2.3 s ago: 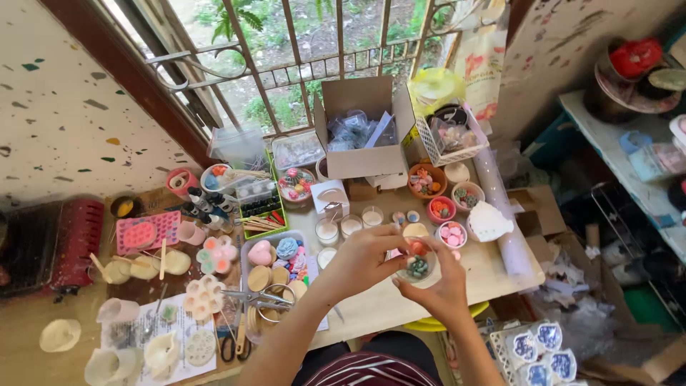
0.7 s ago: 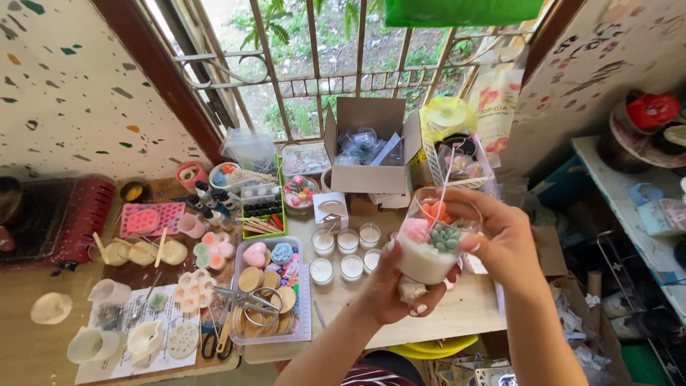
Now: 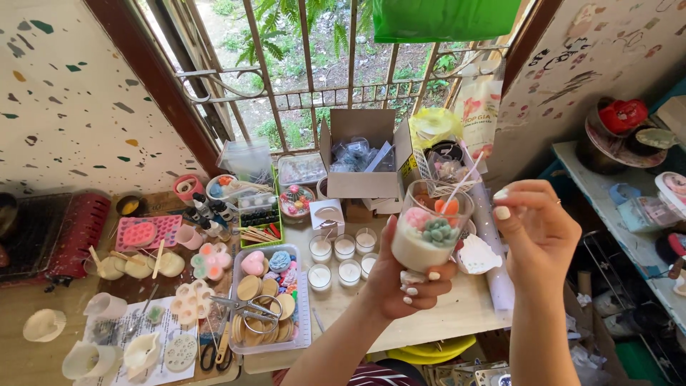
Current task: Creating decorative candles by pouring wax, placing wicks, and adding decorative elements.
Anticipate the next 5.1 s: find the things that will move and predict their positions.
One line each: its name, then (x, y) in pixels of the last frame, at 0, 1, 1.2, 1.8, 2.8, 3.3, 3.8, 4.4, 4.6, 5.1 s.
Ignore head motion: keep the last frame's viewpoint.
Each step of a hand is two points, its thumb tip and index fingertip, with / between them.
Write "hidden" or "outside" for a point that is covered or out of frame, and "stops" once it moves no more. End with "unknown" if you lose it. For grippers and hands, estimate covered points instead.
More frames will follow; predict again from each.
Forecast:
glass candle with wax succulents: (430, 229) (430, 228) (416, 229) (404, 209) (431, 232) (428, 232) (424, 226) (421, 215) (421, 218) (427, 227)
crumpled white tissue: (413, 280) (411, 279) (410, 273) (406, 259) (460, 239) (465, 244) (549, 207) (536, 203) (529, 198) (502, 224)
left hand: (388, 215)/(451, 243) (383, 228)/(438, 237) (402, 247)/(409, 204) (363, 206)/(421, 212) (397, 238)/(438, 213) (426, 263)/(415, 210) (382, 245)/(417, 195) (390, 203)/(448, 237) (402, 206)/(445, 244) (400, 211)/(445, 240)
right hand: (498, 209)/(502, 208) (462, 226)/(460, 221) (455, 223)/(453, 220) (428, 268)/(440, 267) (476, 258)/(458, 236) (486, 258)/(471, 224) (584, 187)/(568, 171) (504, 188)/(503, 202) (493, 185)/(491, 186) (456, 221)/(506, 195)

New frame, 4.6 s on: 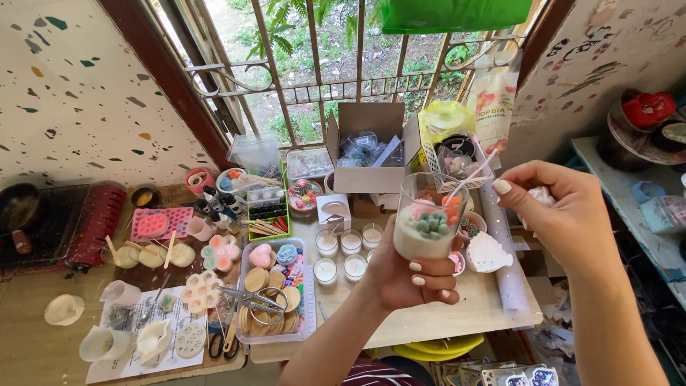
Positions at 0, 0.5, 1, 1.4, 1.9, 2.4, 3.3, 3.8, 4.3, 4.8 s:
glass candle with wax succulents: (429, 219) (435, 228) (435, 234) (407, 232) (392, 233) stops
crumpled white tissue: (539, 199) (510, 225) hidden hidden hidden hidden hidden (421, 306) hidden hidden
small white candle in glass: (376, 263) (376, 263) (376, 263) (376, 263) (376, 263) (376, 263) (375, 276) (390, 281) (399, 292) (390, 283)
left hand: (408, 206)/(451, 245) (407, 211)/(452, 241) (383, 223)/(406, 214) (274, 316)/(292, 310) (243, 366)/(260, 356) (251, 353)/(268, 341) (251, 354)/(260, 345) (289, 322)/(296, 315) (294, 337)/(301, 329) (305, 327)/(311, 322)
right hand: (502, 186)/(500, 187) (463, 222)/(515, 196) (426, 226)/(466, 181) (396, 225)/(416, 205) (382, 229)/(396, 215) (383, 238)/(391, 219) (383, 282)/(384, 278) (415, 278)/(411, 288) (396, 307)/(396, 305) (384, 305)/(386, 291)

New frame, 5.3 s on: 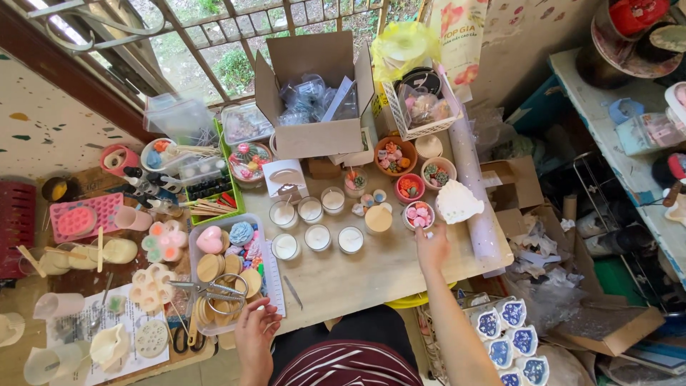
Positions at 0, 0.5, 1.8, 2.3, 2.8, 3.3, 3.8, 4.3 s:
pink wax heart: hidden (442, 224) (447, 246) stops
round pink wax piece: hidden hidden hidden (423, 215) (399, 249) stops
right hand: (418, 226)/(433, 223) (433, 224)/(450, 221) (421, 245)/(430, 240) (415, 224)/(427, 219) (421, 220)/(430, 211) (416, 218)/(416, 225) (420, 214)/(423, 214) (419, 212)/(429, 213)

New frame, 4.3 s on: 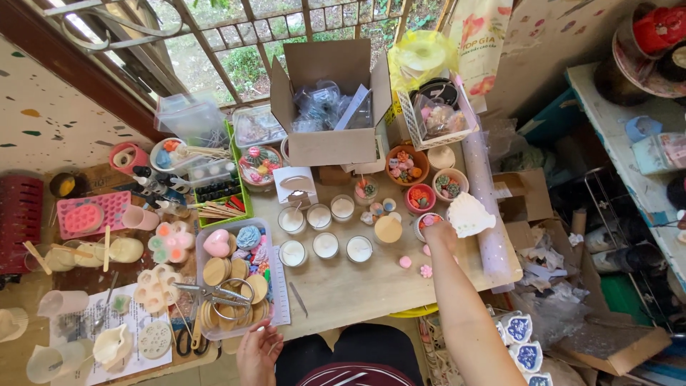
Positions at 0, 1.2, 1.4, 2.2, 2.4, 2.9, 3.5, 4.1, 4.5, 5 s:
orange wax flower: hidden hidden hidden hidden hidden (435, 245) (430, 233) (410, 281) stops
left hand: (259, 330)/(266, 322) (275, 322)/(283, 314) (274, 323)/(281, 314) (261, 326)/(271, 318) (263, 329)/(271, 320) (265, 326)/(273, 317) (263, 323)/(274, 315) (269, 320)/(277, 312) stops
right hand: (428, 227)/(439, 229) (434, 283)/(439, 275) (421, 281)/(430, 269) (427, 240)/(426, 224) (427, 237)/(423, 230) (430, 253)/(436, 239) (424, 237)/(434, 228) (422, 268)/(431, 258) (431, 246)/(434, 232) (450, 269)/(462, 255)

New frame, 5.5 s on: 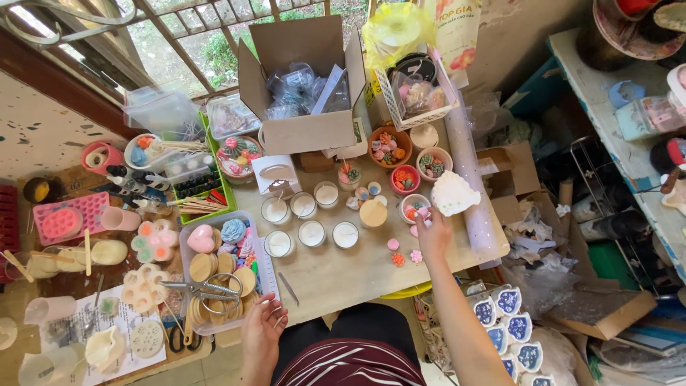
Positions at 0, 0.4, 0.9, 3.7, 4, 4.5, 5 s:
translucent measuring cup of wax: (45, 367) (45, 367) (45, 367) (45, 367) (41, 384) outside outside
small metal spoon: hidden hidden hidden hidden (32, 385) outside outside
left hand: (263, 305)/(271, 297) (257, 313)/(265, 304) (256, 319)/(264, 311) outside outside (65, 382)/(34, 370) (64, 383)/(30, 370)
right hand: (418, 217)/(430, 208) (408, 236)/(423, 225) (408, 209)/(417, 202) (291, 290)/(291, 278) (92, 375)/(83, 353) outside outside/(10, 384)

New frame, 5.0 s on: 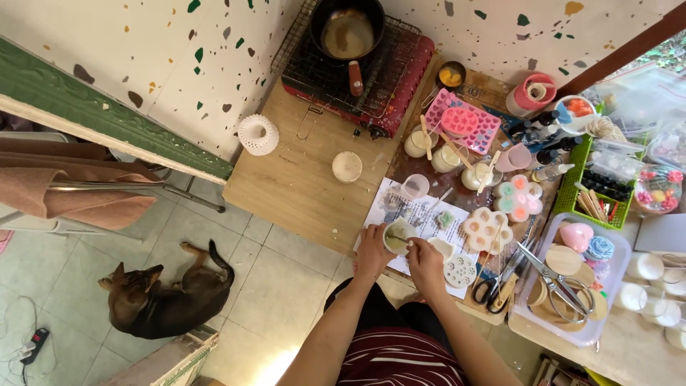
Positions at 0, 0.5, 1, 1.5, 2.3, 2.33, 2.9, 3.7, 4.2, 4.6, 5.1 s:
translucent measuring cup of wax: (398, 237) (398, 238) (399, 239) (408, 246) (408, 246) (408, 246) (417, 243) (479, 302) (470, 296) stops
small metal spoon: (401, 239) (395, 242) (391, 245) (387, 247) (368, 203) (369, 204) (388, 221) (400, 217) stops
left hand: (395, 253)/(385, 224) (396, 254)/(386, 225) (396, 256)/(387, 226) (384, 254)/(381, 248) (369, 230)/(368, 233) (366, 229)/(363, 232) (373, 238)/(370, 233) (456, 276)/(459, 270) (465, 274)/(469, 265) (473, 260)/(478, 250) (467, 230)/(469, 229)
right hand: (413, 246)/(411, 239) (406, 244)/(404, 238) (407, 250)/(405, 243) (424, 293)/(417, 279) (401, 273)/(414, 268) (399, 271)/(417, 268) (408, 272)/(417, 267) (478, 334)/(482, 333) (467, 321)/(472, 317) stops

